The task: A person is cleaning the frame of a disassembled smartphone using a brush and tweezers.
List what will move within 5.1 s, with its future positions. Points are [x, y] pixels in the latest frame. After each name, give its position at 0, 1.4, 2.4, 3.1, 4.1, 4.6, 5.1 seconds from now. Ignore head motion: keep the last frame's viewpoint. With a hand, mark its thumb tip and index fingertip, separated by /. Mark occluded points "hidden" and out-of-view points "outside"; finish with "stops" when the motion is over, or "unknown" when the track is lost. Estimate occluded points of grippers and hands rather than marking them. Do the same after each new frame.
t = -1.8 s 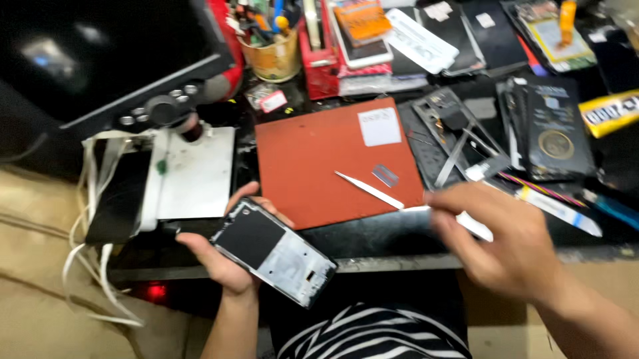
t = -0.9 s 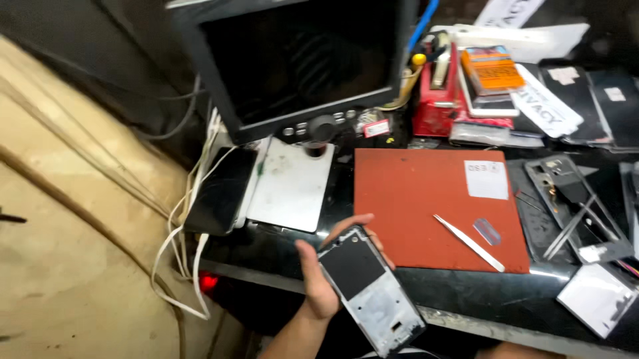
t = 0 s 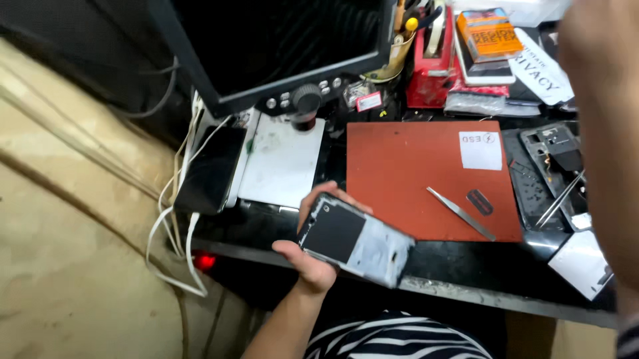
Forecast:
smartphone frame with black and silver inner plate: [355, 240] [310, 279] [280, 286] [300, 264] [333, 234] [344, 224] [348, 226]
blue toothbrush: hidden [383, 233] [435, 221] [412, 269] [441, 281] [463, 193] [502, 167]
silver tweezers with broad handle: [462, 214] [462, 214] [462, 214] [462, 214] [462, 214] [458, 208] [481, 153]
left hand: [276, 246]/[334, 190] outside/[241, 246] outside/[202, 240] [172, 332]/[240, 206] [245, 288]/[277, 184] [267, 234]/[302, 186] [275, 237]/[307, 187]
right hand: outside/[564, 16] [402, 259]/[387, 225] [446, 241]/[429, 219] [432, 284]/[412, 258] [463, 292]/[454, 282] [457, 209]/[470, 201] [486, 188]/[508, 187]

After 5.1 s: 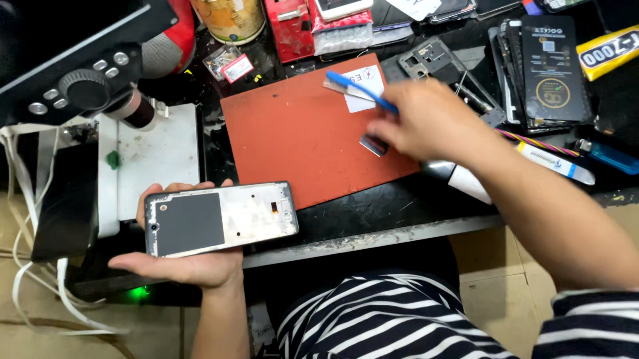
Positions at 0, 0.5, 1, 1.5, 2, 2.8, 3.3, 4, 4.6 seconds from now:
smartphone frame with black and silver inner plate: [221, 218] [224, 221] [222, 223] [199, 241] [145, 308] [82, 345] outside [68, 342] [124, 259]
blue toothbrush: [381, 102] [382, 115] [375, 65] [444, 151] [360, 211] [289, 227] [256, 147] [306, 231] [317, 208]
razor blade: [373, 146] [372, 141] [361, 107] stops
left hand: [116, 264]/[155, 192] [120, 267]/[159, 194] [117, 267]/[157, 194] [85, 302]/[127, 211] outside/[44, 274] outside outside outside outside/[15, 233]
right hand: [370, 129]/[392, 121] [376, 152]/[376, 135] [372, 91]/[379, 84] [473, 188]/[457, 154] [388, 247]/[356, 218] [321, 224]/[294, 199] [290, 185]/[265, 153] [343, 270]/[311, 250] [351, 223]/[326, 196]

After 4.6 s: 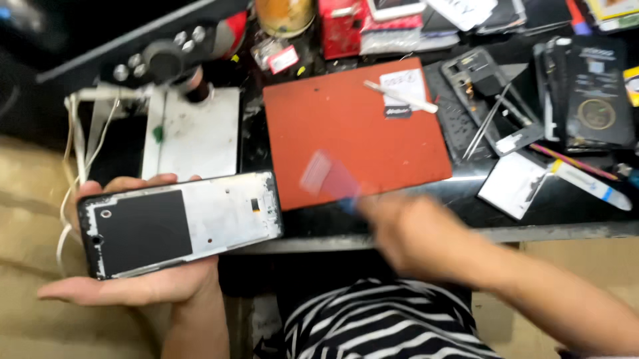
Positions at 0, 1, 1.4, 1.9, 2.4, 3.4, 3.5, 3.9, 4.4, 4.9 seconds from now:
smartphone frame with black and silver inner plate: [182, 224] [289, 167] [299, 152] [298, 150] [296, 149] [303, 156] [303, 156] [302, 181] [302, 203] [297, 207]
blue toothbrush: [351, 202] [376, 80] [376, 75] stops
silver tweezers with broad handle: [402, 97] [402, 97] [353, 124] [324, 130] [326, 131] [327, 131] [325, 131] [330, 135] [344, 138] [352, 135]
left hand: [45, 298]/[92, 188] [191, 160]/[260, 111] [256, 169]/[272, 105] [258, 168]/[268, 110] [257, 166]/[269, 109] [260, 174]/[277, 112] [261, 176]/[275, 115] [219, 172]/[288, 119] [217, 157]/[303, 134] [210, 150]/[303, 133]
right hand: [383, 220]/[361, 191] [390, 93]/[394, 83] [345, 128]/[330, 110] [320, 133]/[298, 119] [326, 133]/[300, 120] [324, 133]/[297, 118] [323, 133]/[293, 117] [323, 140]/[298, 119] [343, 139]/[318, 134] [346, 137]/[325, 130]

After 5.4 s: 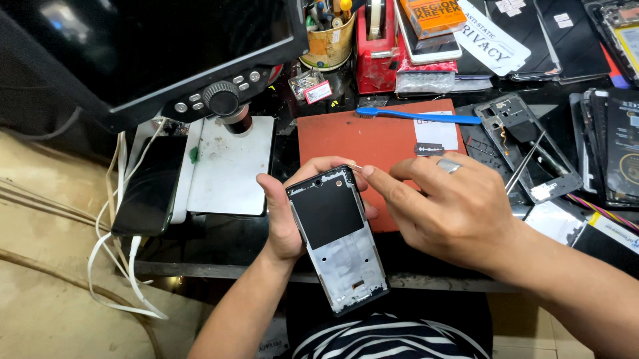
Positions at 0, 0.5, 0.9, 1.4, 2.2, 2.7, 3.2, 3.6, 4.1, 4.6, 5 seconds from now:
left hand: [261, 179]/[348, 168] [264, 175]/[350, 168] [271, 173]/[353, 171] [265, 175]/[354, 172] [269, 176]/[357, 172] [271, 173]/[358, 172] [275, 166]/[361, 171] [276, 164]/[361, 172] [280, 169]/[362, 173] [272, 170]/[361, 174] [271, 172]/[360, 174]
right hand: [390, 182]/[367, 170] [391, 187]/[360, 173] [395, 195]/[362, 178] [394, 193]/[367, 179] [380, 189]/[360, 175] [382, 187]/[364, 175] [383, 186]/[367, 173] [383, 184]/[365, 172] [384, 188]/[366, 176] [392, 185]/[380, 169] [388, 187]/[370, 175]

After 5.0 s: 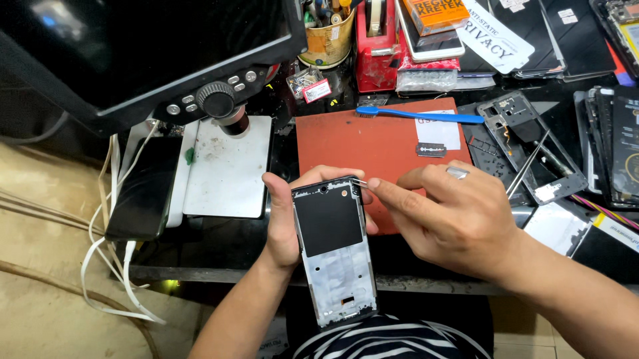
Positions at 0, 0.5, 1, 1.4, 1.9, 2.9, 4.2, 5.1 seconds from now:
smartphone frame with black and silver inner plate: [334, 252] [334, 251] [335, 251] [340, 253] [337, 253] [342, 260] [350, 211] [354, 210]
silver tweezers with broad handle: [392, 192] [373, 198] [359, 199] [359, 199] [364, 203] [365, 206] [447, 209] [430, 223]
left hand: [268, 177]/[360, 177] [273, 169]/[361, 177] [289, 162]/[362, 178] [302, 164]/[367, 181] [293, 165]/[362, 180] [307, 167]/[370, 190] [339, 226]/[315, 171] [352, 244]/[317, 176]
right hand: [389, 191]/[370, 180] [372, 209]/[353, 191] [356, 206]/[335, 192] [361, 210]/[334, 193] [360, 210]/[339, 196] [365, 214]/[337, 197] [446, 217]/[432, 188] [428, 224]/[415, 207]

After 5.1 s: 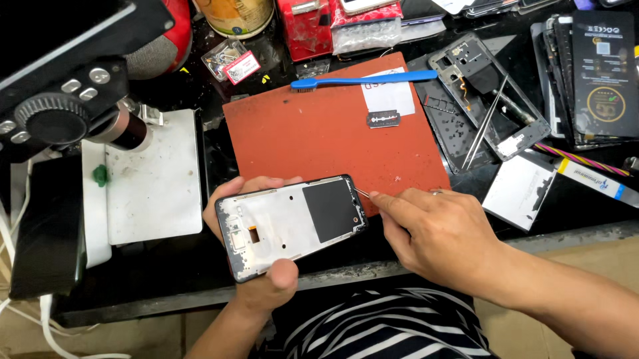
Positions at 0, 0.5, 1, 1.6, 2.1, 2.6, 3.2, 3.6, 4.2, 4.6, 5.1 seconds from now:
smartphone frame with black and silver inner plate: [291, 224] [295, 227] [278, 189] [275, 188] [273, 190] [273, 192] [275, 197] [275, 198] [274, 202] [273, 201] [279, 206]
silver tweezers with broad handle: [390, 207] [387, 202] [384, 187] [382, 184] [377, 184] [362, 185] [354, 186] [343, 185] [358, 191] [357, 190] [335, 181]
left hand: [287, 275]/[241, 186] [323, 295]/[254, 175] [234, 173]/[219, 129] [226, 167]/[217, 128] [224, 169]/[216, 128] [227, 172]/[216, 132] [239, 182]/[217, 137] [237, 185]/[216, 139] [233, 192]/[215, 145] [234, 200]/[216, 145] [247, 206]/[220, 148]
right hand: [388, 209]/[372, 192] [382, 211]/[380, 201] [379, 195]/[363, 178] [380, 190]/[359, 178] [378, 190]/[354, 177] [362, 191]/[338, 174] [358, 187]/[330, 174] [342, 192]/[322, 175] [348, 196]/[328, 179] [350, 196]/[328, 177] [348, 185]/[317, 174]

